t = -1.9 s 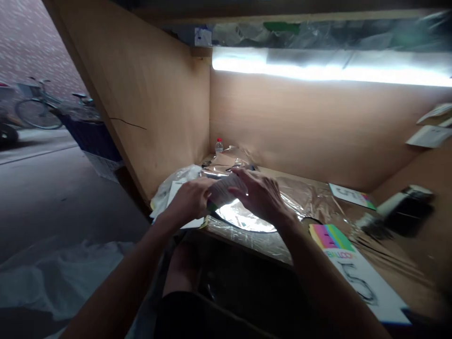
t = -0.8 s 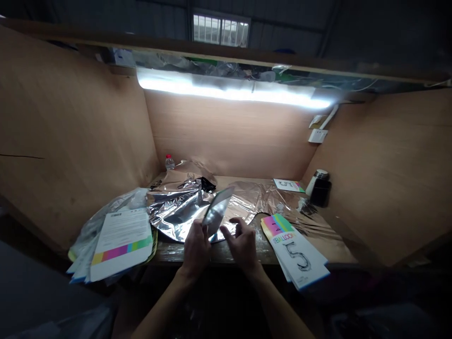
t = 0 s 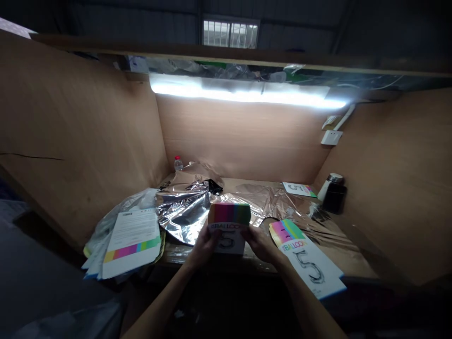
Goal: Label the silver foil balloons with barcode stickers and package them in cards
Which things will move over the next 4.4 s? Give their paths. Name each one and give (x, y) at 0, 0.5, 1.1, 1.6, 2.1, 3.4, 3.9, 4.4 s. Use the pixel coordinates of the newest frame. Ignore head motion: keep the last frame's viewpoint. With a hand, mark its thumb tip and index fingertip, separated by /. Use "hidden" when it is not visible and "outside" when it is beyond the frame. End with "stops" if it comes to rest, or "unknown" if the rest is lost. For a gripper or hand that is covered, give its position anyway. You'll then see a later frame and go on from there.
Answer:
stack of number 5 balloon cards: (228, 228) (212, 328) outside outside outside outside outside outside
left hand: (222, 229)/(221, 225) (220, 281)/(222, 282) (230, 317)/(231, 321) (234, 326)/(228, 337) (228, 321)/(231, 313) unknown
right hand: (243, 230)/(241, 233) (250, 301)/(250, 302) (238, 327)/(238, 326) (240, 337)/(237, 334) (240, 313)/(238, 310) (247, 321)/(247, 327) (248, 314)/(250, 325) (248, 318)/(251, 329)

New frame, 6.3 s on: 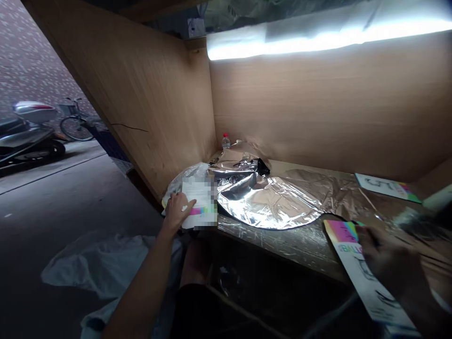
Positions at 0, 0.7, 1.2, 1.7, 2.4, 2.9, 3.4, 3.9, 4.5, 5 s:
stack of number 5 balloon cards: (364, 275) (381, 271) stops
stack of number 5 balloon cards: (198, 202) (198, 199) (195, 198) (288, 229) (284, 229) (266, 327) outside outside outside outside
left hand: (196, 200)/(187, 198) (196, 196)/(185, 192) (197, 188)/(194, 186) (268, 217)/(272, 210) (283, 213)/(278, 203) (272, 282)/(271, 281) (277, 295)/(270, 299) (279, 299)/(276, 306) (284, 304)/(283, 301) (278, 295)/(280, 295)
right hand: (356, 231)/(359, 237) (298, 237)/(304, 249) (287, 237)/(292, 252) (303, 224)/(293, 211) (288, 242)/(284, 228) (294, 294)/(293, 304) (284, 313)/(281, 311) (285, 318)/(282, 314) (293, 311)/(288, 305) (292, 311)/(292, 313)

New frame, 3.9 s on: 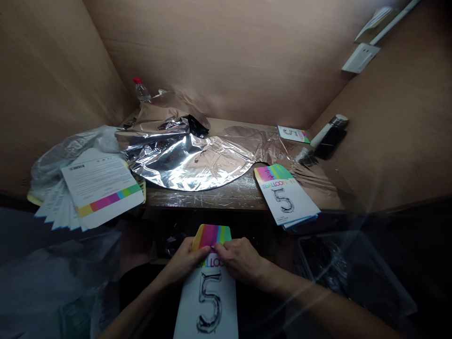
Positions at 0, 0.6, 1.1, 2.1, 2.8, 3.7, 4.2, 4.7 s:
stack of number 5 balloon cards: (209, 288) (212, 291) (213, 286) (215, 277) (212, 282) (223, 278) (252, 234) (274, 202)
left hand: (215, 248)/(214, 253) (217, 251)/(219, 246) (213, 246)/(217, 243) (200, 237)/(206, 240) unknown
right hand: (223, 256)/(221, 254) (228, 249)/(225, 246) (227, 249)/(227, 251) (225, 245)/(228, 245) (225, 255)/(221, 247) (232, 256)/(228, 246) unknown

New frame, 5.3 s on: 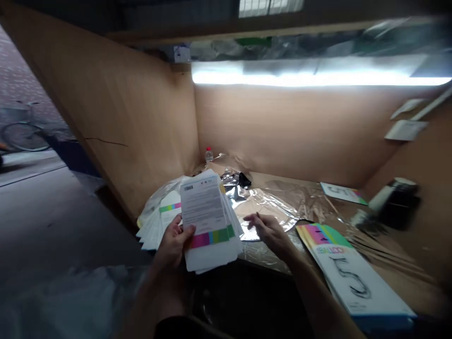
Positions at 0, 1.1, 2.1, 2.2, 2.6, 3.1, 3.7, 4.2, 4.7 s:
stack of number 5 balloon cards: (218, 229) (235, 222) (252, 219) (260, 206) (263, 217) (266, 218) (269, 218) (271, 205) (274, 224)
stack of white rainbow-striped cards: (206, 218) (224, 215) (227, 210) (214, 202) (199, 207) stops
small bunch of rainbow-striped cards: hidden (284, 213) (313, 200) (313, 200) (313, 200) (275, 213) hidden hidden hidden
left hand: (197, 225)/(194, 212) (221, 216)/(216, 204) (223, 210)/(221, 202) (211, 203)/(208, 196) (257, 220)/(252, 204) (262, 202)/(254, 198) (265, 221)/(260, 215) (261, 223)/(261, 224) (268, 218)/(264, 208)
right hand: (251, 216)/(245, 224) (269, 198)/(269, 198) (263, 206)/(260, 205) (274, 201)/(270, 198) (277, 225)/(276, 223) unknown

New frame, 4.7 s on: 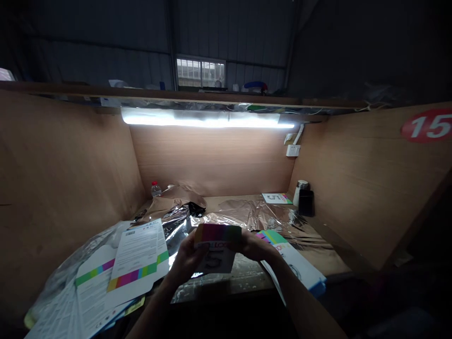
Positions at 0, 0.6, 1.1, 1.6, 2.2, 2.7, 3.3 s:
stack of number 5 balloon cards: (216, 249) (205, 317) outside outside outside outside outside
left hand: (208, 245)/(207, 235) (203, 274)/(202, 271) outside outside outside outside outside
right hand: (228, 252)/(227, 251) (229, 315)/(219, 302) outside outside outside outside outside

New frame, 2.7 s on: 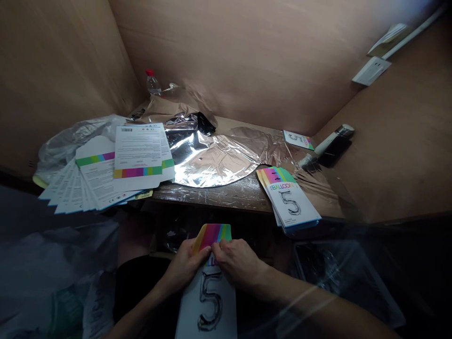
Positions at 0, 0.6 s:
left hand: (213, 246)/(210, 255) (212, 244)/(215, 239)
right hand: (220, 257)/(219, 257) (229, 239)/(224, 239)

